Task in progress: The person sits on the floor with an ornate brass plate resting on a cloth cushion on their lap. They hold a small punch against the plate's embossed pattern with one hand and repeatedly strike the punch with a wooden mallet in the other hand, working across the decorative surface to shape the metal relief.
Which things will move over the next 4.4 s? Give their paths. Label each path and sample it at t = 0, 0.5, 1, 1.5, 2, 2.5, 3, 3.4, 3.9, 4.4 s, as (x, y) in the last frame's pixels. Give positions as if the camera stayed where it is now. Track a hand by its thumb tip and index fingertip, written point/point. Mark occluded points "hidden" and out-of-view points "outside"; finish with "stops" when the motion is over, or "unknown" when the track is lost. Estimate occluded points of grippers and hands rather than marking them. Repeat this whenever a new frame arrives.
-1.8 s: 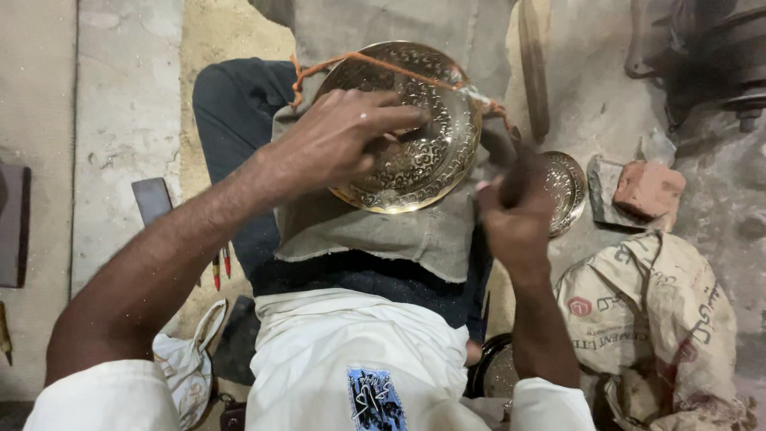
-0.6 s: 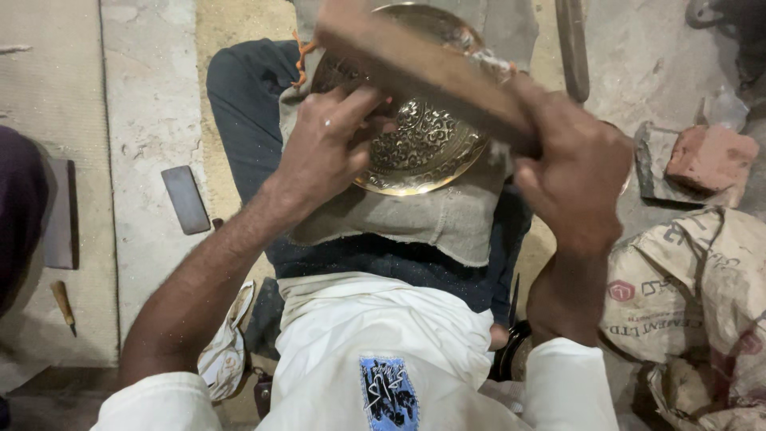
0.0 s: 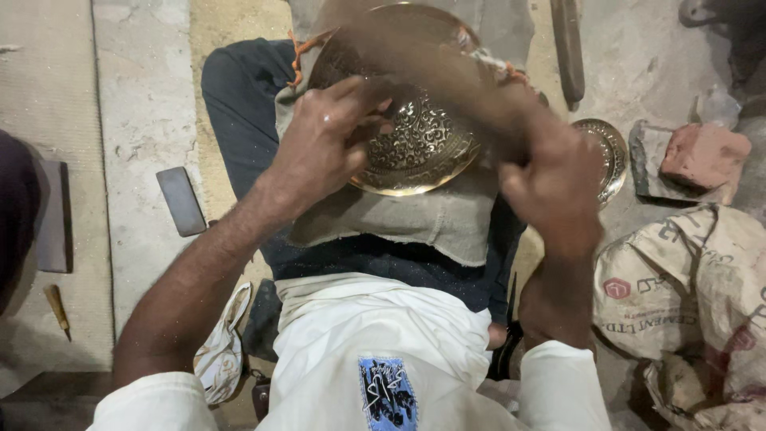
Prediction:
wooden mallet: (437, 74) (440, 85) (435, 87) (430, 96) (479, 96) (456, 126) (474, 113) (481, 123) (500, 137) (441, 115)
small metal punch: hidden hidden hidden hidden (404, 98) (398, 99) (391, 100) (386, 100) (396, 109) hidden
left hand: (376, 120)/(394, 96) (379, 125)/(397, 96) (387, 127)/(398, 101) (380, 128)/(397, 99) (379, 126)/(396, 96) (378, 131)/(389, 113) (388, 126)/(399, 100) (377, 131)/(388, 100) (383, 132)/(398, 106) (387, 132)/(391, 113)
right hand: (518, 148)/(505, 101) (527, 150)/(518, 101) (523, 158)/(520, 114) (508, 177)/(516, 124) (508, 177)/(517, 117) (515, 195)/(520, 149) (542, 157)/(541, 129) (530, 192)/(539, 153) (508, 210)/(534, 174) (490, 205)/(496, 172)

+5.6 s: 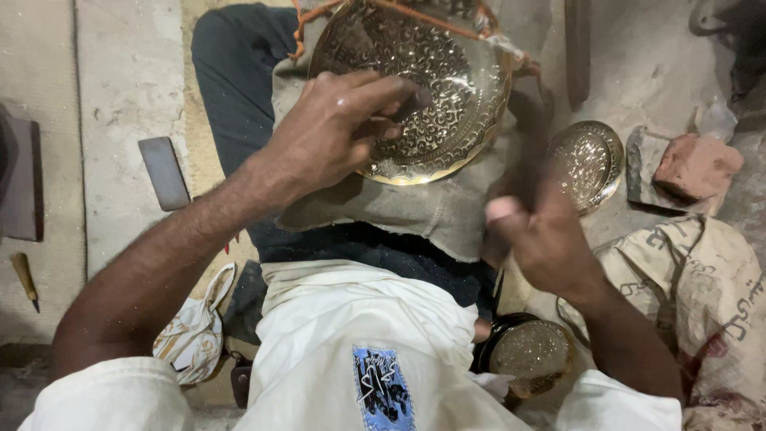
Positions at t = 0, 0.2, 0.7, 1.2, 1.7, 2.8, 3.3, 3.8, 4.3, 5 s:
wooden mallet: (524, 156) (556, 138) (577, 129) (503, 129) (490, 136) (512, 99) (504, 129) (528, 97) (539, 95) (567, 115)
left hand: (389, 123)/(408, 103) (383, 123)/(411, 98) (393, 124)/(409, 101) (388, 121)/(402, 105) (385, 121)/(406, 105) (394, 123)/(408, 100) (398, 120)/(409, 100) (410, 137)/(426, 105) (405, 133)/(415, 113) (400, 137)/(421, 107)
right hand: (505, 201)/(510, 187) (525, 199)/(531, 179) (535, 200)/(541, 172) (485, 226)/(503, 200) (490, 237)/(501, 209) (550, 174)/(554, 113) (560, 187)/(561, 149) (551, 151)/(578, 117) (551, 155)/(567, 119) (528, 184)/(571, 151)

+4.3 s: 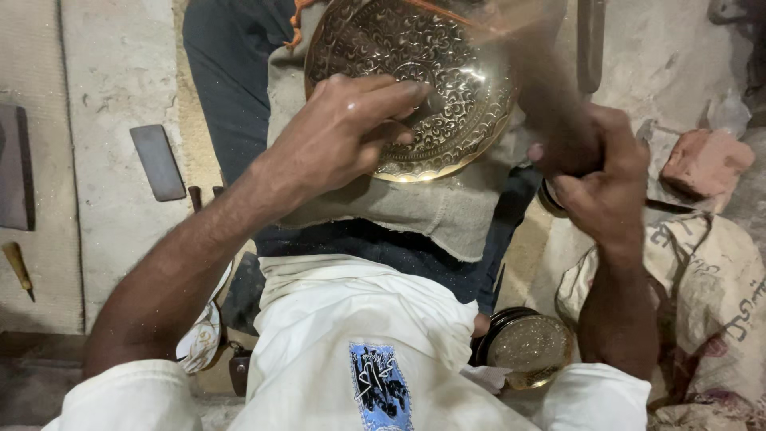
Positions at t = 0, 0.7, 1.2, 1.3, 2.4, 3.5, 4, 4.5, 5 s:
wooden mallet: (545, 90) (572, 111) (584, 120) (525, 131) (494, 99) (648, 82) (506, 132) (492, 139) (593, 71)
small metal punch: (424, 103) (424, 106) (423, 108) (423, 109) (405, 99) (416, 111) (408, 114) (407, 128) (416, 105)
left hand: (408, 127)/(419, 107) (404, 131)/(425, 101) (400, 133)/(422, 106) (399, 137)/(421, 109) (403, 128)/(415, 106) (403, 140)/(422, 103) (394, 139)/(425, 110) (383, 152)/(417, 127) (406, 127)/(416, 101)
right hand: (554, 151)/(572, 115) (530, 180)/(574, 147) (522, 196)/(577, 146) (524, 197)/(552, 155) (562, 155)/(551, 109) (546, 175)/(587, 143) (554, 178)/(555, 162) (547, 197)/(548, 162) (545, 132)/(606, 68)

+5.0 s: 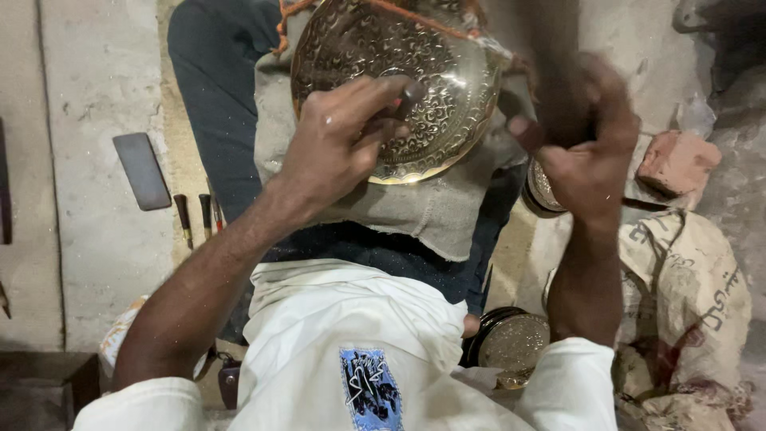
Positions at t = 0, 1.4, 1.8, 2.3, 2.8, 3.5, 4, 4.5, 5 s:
wooden mallet: (555, 66) (492, 74) (463, 81) (526, 80) (558, 91) (509, 98) (554, 88) (521, 91) (477, 93)
small metal punch: (408, 98) (413, 100) (416, 101) (419, 101) (419, 105) (409, 99) (428, 96) stops
left hand: (400, 119)/(408, 95) (402, 123)/(412, 97) (406, 128)/(417, 101) (407, 130)/(419, 100) (403, 130)/(417, 99) (405, 117)/(422, 96) (414, 114)/(428, 96) stops
right hand: (519, 119)/(564, 63) (537, 150)/(534, 84) (545, 142)/(537, 84) (538, 146)/(550, 102) (521, 155)/(552, 108) (541, 169)/(549, 119) (530, 130)/(533, 122) (555, 149)/(538, 114) (543, 158)/(545, 145)

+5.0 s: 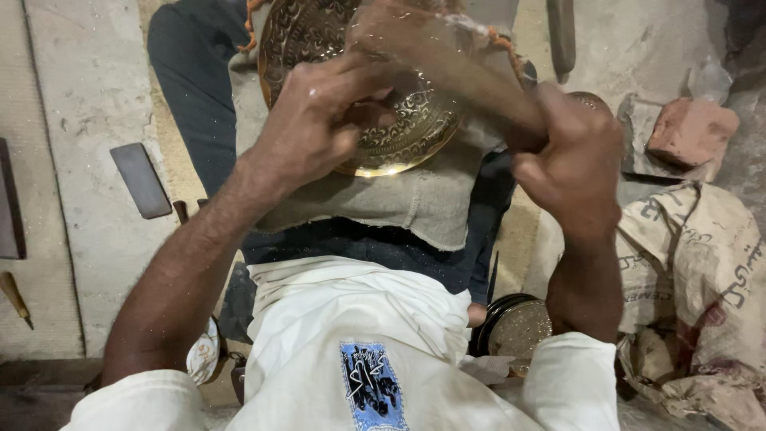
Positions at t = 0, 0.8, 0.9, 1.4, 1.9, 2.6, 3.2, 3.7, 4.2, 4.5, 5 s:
wooden mallet: (455, 74) (487, 86) (489, 85) (515, 71) (564, 45) (418, 70) (412, 69) (430, 63) (543, 42) (491, 37) (448, 17)
small metal punch: (397, 86) (400, 90) (399, 91) (345, 68) (377, 80) (372, 92) (376, 90) (380, 88) outside (129, 12) (165, 60)
large ornate brass plate: (366, 69) (366, 69) (366, 69) (366, 69) (366, 69) (366, 69) (366, 69) (366, 69) (366, 69) (366, 69) (365, 51)
left hand: (385, 106)/(399, 85) (385, 112)/(398, 92) (382, 112)/(400, 87) (352, 80)/(372, 65) (373, 97)/(386, 67) (377, 101)/(385, 78) (373, 99)/(385, 81) (373, 104)/(386, 74) (240, 27)/outside (172, 38)/outside (203, 89)/(175, 41)
right hand: (530, 139)/(532, 125) (526, 147)/(532, 135) (519, 142)/(538, 135) (523, 149)/(566, 122) (502, 85)/(521, 46) (533, 112)/(510, 77) (530, 123)/(509, 86) (532, 111)/(514, 85) (504, 135)/(531, 91) (456, 130)/(486, 103) (440, 108)/(468, 80)

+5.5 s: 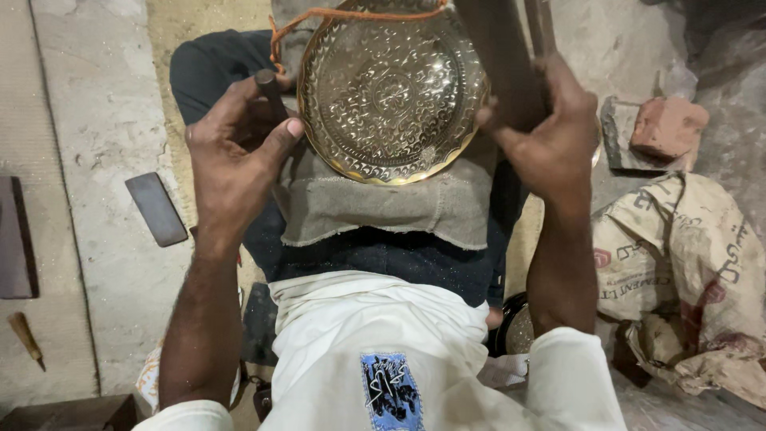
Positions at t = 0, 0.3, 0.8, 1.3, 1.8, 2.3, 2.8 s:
wooden mallet: (503, 54) (473, 59) (470, 56) (448, 64) (539, 40) (466, 88) (497, 51)
small metal punch: (274, 98) (249, 107) (425, 115) (421, 120) (428, 112) (426, 121) (407, 110)
large ornate brass plate: (394, 91) (386, 91) (403, 67) stops
left hand: (302, 124)/(287, 82) (281, 121)/(257, 80) (405, 140)/(430, 107) (400, 139)/(424, 102) (405, 133)/(430, 102) (407, 138)/(436, 102) (394, 133)/(413, 94)
right hand: (483, 106)/(508, 79) (483, 113)/(509, 83) (524, 129)/(557, 66) (563, 93)/(544, 33) (553, 93)/(578, 55) (576, 109)/(564, 86) (557, 100)/(568, 56)

